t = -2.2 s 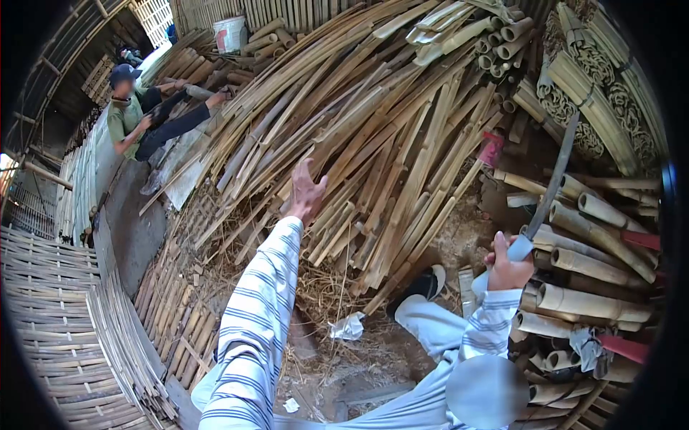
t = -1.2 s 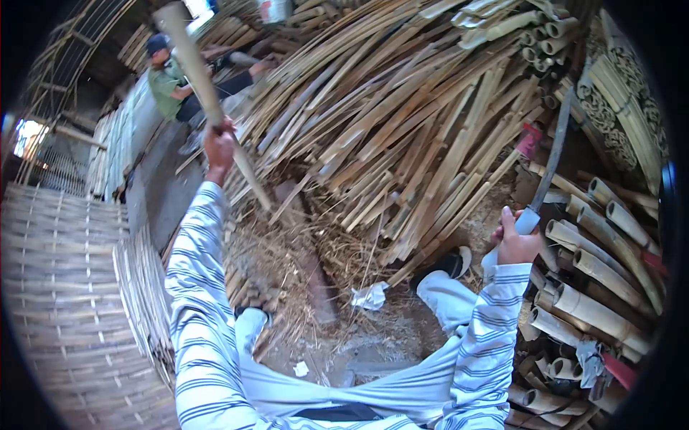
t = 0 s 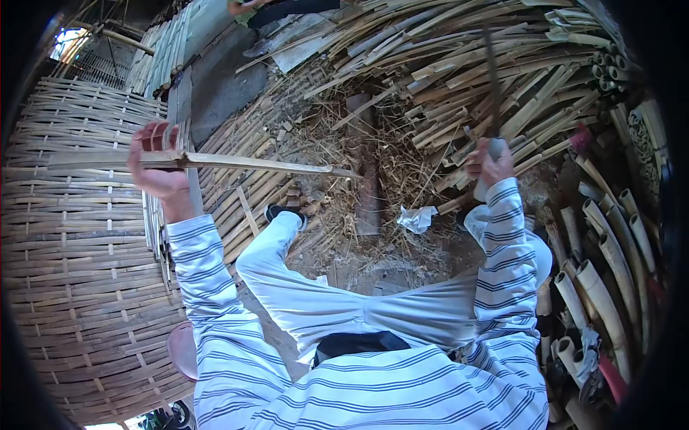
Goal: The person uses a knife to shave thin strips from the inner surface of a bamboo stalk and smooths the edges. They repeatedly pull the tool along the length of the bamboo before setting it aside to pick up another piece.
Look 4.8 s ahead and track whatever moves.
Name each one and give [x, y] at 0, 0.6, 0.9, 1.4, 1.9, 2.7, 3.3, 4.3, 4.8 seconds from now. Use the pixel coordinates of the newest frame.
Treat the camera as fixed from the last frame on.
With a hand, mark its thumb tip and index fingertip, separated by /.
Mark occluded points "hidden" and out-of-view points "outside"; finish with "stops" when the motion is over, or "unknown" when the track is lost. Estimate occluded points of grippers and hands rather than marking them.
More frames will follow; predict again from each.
long knife with pale blue handle: [495, 107] [395, 133] [377, 149] [336, 184] [326, 179] [331, 173] [327, 183] [339, 185] [315, 174]
split bamboo slat: [210, 160] [184, 140] [203, 147] [196, 151] [190, 147] [178, 156] [191, 157] [226, 188] [224, 194]
left hand: [133, 143]/[143, 130] [112, 130]/[124, 118] [117, 118]/[123, 137] [117, 136]/[124, 160] [117, 135]/[123, 156] [111, 147]/[121, 169] [115, 151]/[123, 173] [119, 201]/[125, 213] [117, 204]/[123, 217]
right hand: [479, 139]/[481, 146] [409, 178]/[419, 175] [390, 187]/[396, 197] [347, 209]/[357, 216] [338, 205]/[348, 210] [353, 201]/[362, 206] [343, 201]/[348, 203] [350, 204]/[357, 208] [334, 201]/[342, 204]

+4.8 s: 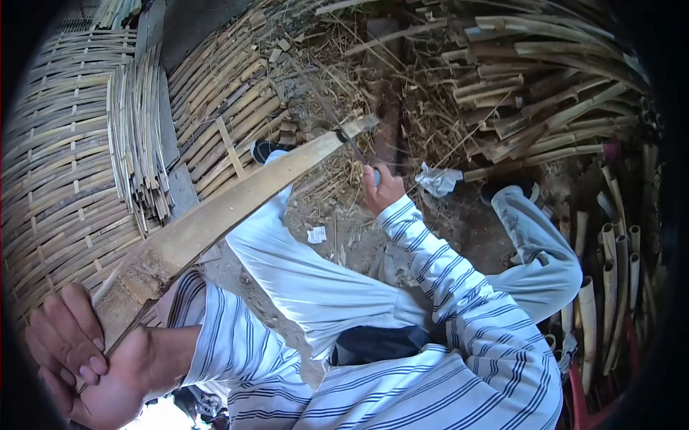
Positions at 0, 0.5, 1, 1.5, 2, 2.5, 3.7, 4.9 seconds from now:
long knife with pale blue handle: [338, 127] [350, 141] [364, 134] [341, 128] [310, 120] [314, 122] [310, 108] [365, 127]
split bamboo slat: [210, 223] [207, 233] [210, 241] [217, 235] [215, 225] [224, 225] [199, 221] [222, 215]
right hand: [366, 171]/[372, 171] [363, 168]/[370, 170] [369, 165]/[378, 164] [368, 167]/[374, 171] [358, 175]/[363, 172] [362, 171]/[371, 175] [355, 171]/[365, 172] [376, 153]/[383, 162]

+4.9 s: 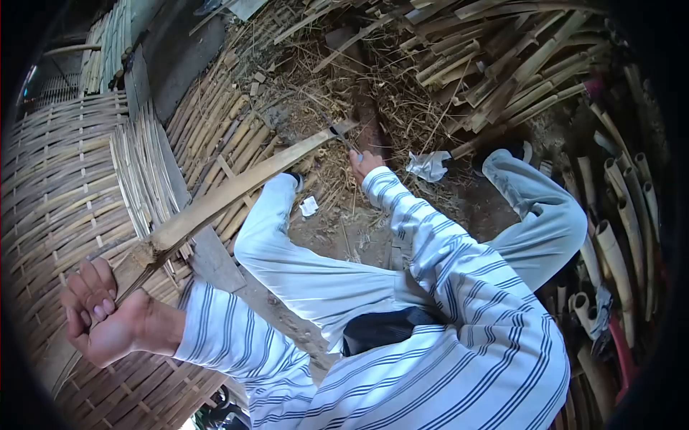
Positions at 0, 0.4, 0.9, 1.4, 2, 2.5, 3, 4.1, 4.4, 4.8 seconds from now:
long knife with pale blue handle: [336, 132] [356, 113] [326, 109] [398, 50] [322, 142] [263, 136] [293, 149] [340, 133] [308, 137] [335, 133]
split bamboo slat: [199, 213] [183, 210] [176, 231] [182, 212] [200, 197] [214, 197] [208, 199] [219, 197] [218, 190] [221, 184]
left hand: [71, 305]/[87, 320] [39, 313]/[49, 287] unknown
right hand: [351, 152]/[362, 160] [370, 141]/[374, 161] [337, 147]/[346, 161] [395, 111]/[404, 120] [343, 180]/[348, 177] [313, 175]/[324, 184] [325, 170]/[334, 184] [349, 152]/[355, 159] [336, 157]/[347, 162] [351, 151]/[359, 158]

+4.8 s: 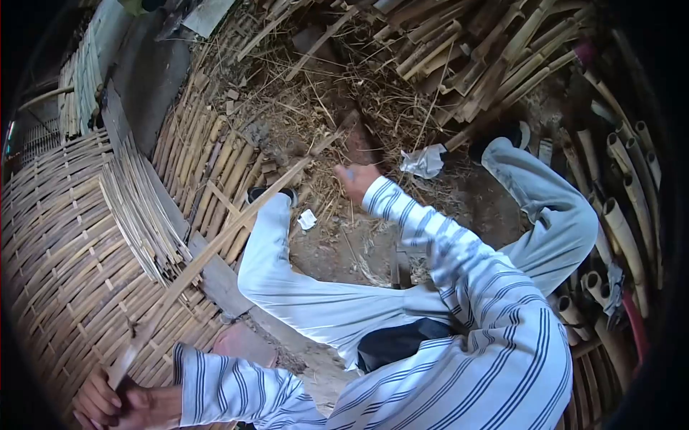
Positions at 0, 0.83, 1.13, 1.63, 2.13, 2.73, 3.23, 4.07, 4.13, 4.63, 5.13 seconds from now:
long knife with pale blue handle: [318, 154] [346, 152] [366, 146] [358, 131] [376, 116] [325, 147] [305, 146] [312, 156] [324, 144] [291, 160] [318, 147]
split bamboo slat: [205, 256] [206, 240] [201, 244] [169, 301] [172, 336] [191, 311] [189, 298] [195, 282] [199, 285] [192, 267] [191, 272]
right hand: [337, 171]/[348, 174] [364, 163]/[371, 163] [376, 172]/[387, 175] [381, 154]/[399, 161] [386, 172]/[403, 169] [336, 180]/[343, 183] [335, 179]/[345, 190] [335, 174]/[349, 187] [342, 166]/[353, 178] [318, 183]/[329, 189] [333, 172]/[343, 177]

